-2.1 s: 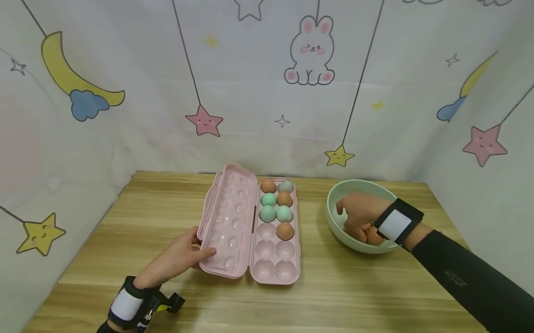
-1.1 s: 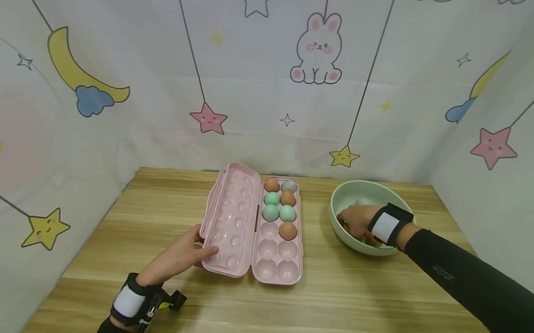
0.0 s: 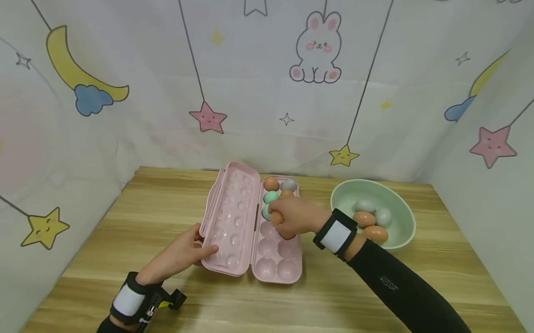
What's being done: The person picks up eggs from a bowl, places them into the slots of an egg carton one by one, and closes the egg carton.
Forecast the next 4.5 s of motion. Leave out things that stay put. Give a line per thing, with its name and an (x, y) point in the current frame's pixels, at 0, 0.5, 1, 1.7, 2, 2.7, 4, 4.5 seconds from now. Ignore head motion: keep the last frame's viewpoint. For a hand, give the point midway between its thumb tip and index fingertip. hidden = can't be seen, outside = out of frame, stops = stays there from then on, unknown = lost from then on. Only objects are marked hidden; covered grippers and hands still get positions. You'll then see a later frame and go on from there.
brown egg: (276, 217) (268, 226) stops
brown egg: (364, 219) (364, 219) (364, 219) (364, 219) (364, 219) hidden (285, 232) (281, 245)
right hand: (272, 220) (264, 226) (266, 223) (347, 203) (353, 208) (351, 220) (279, 236) (275, 243)

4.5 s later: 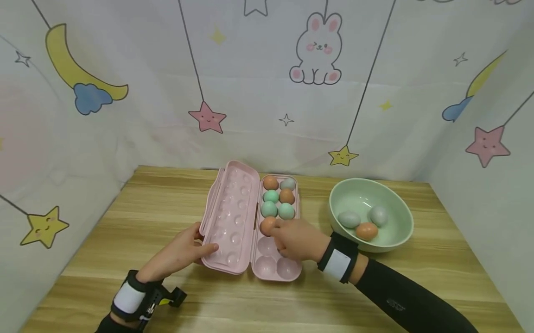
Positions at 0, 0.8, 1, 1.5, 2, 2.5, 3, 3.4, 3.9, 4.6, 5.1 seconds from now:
grey egg: (349, 219) (349, 219) (349, 219) (349, 219) (352, 214) (346, 214) (333, 190) (298, 213) (269, 237) (264, 244) (268, 242)
right hand: (275, 242) (283, 239) (296, 220) (337, 203) (339, 210) (339, 214) (321, 194) (288, 214) (260, 238) (256, 244) (295, 211)

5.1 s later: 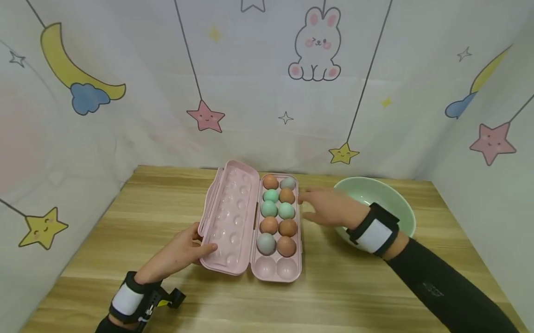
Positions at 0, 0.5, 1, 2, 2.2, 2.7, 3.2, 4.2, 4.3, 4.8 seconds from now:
brown egg: (367, 228) (367, 228) (363, 229) (302, 238) (290, 247) (286, 262) (285, 266) stops
grey egg: (375, 213) (375, 213) (375, 213) (375, 213) (375, 213) (375, 213) (375, 213) (375, 213) (375, 213) (354, 206)
right hand: (295, 211) (346, 218) (352, 229) (293, 240) (282, 250) (277, 263) (278, 266) (343, 194) (345, 196) (342, 203)

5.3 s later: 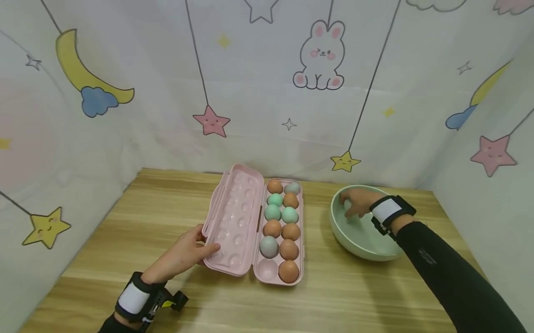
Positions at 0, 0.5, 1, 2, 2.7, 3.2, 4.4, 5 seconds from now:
pink egg carton: (256, 226) (257, 225) (257, 225) (258, 224) (259, 225) (273, 226) (281, 229) (281, 229)
grey egg: (350, 208) (309, 211) (269, 254) (266, 268) (267, 268) (267, 268) hidden hidden
left hand: (216, 236) (215, 235) (216, 235) (216, 235) (222, 223) (254, 218) (272, 221) (270, 212)
right hand: (338, 209) (298, 211) (261, 255) (258, 268) (290, 229) (297, 222) (293, 230) (289, 224)

